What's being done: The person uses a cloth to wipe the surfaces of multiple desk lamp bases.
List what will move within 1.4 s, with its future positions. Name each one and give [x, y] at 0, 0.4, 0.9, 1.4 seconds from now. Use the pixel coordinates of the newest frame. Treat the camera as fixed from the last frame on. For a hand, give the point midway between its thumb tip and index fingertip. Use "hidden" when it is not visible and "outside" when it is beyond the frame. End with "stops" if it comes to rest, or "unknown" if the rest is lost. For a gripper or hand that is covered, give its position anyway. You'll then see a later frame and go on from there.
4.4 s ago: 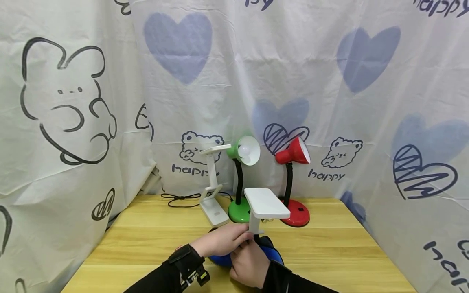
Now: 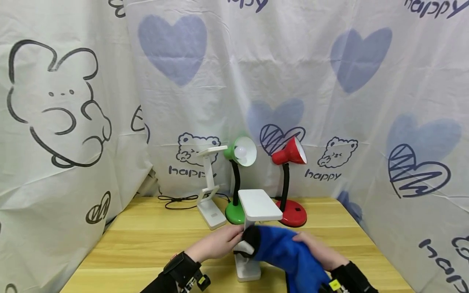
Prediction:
blue cloth with black trim: [289, 254] [312, 247] [322, 251] hidden
white folding desk lamp: [248, 224] [246, 227] [233, 229] hidden
left hand: [246, 236] [244, 236] [232, 235] unknown
right hand: [292, 236] [324, 223] [349, 234] unknown

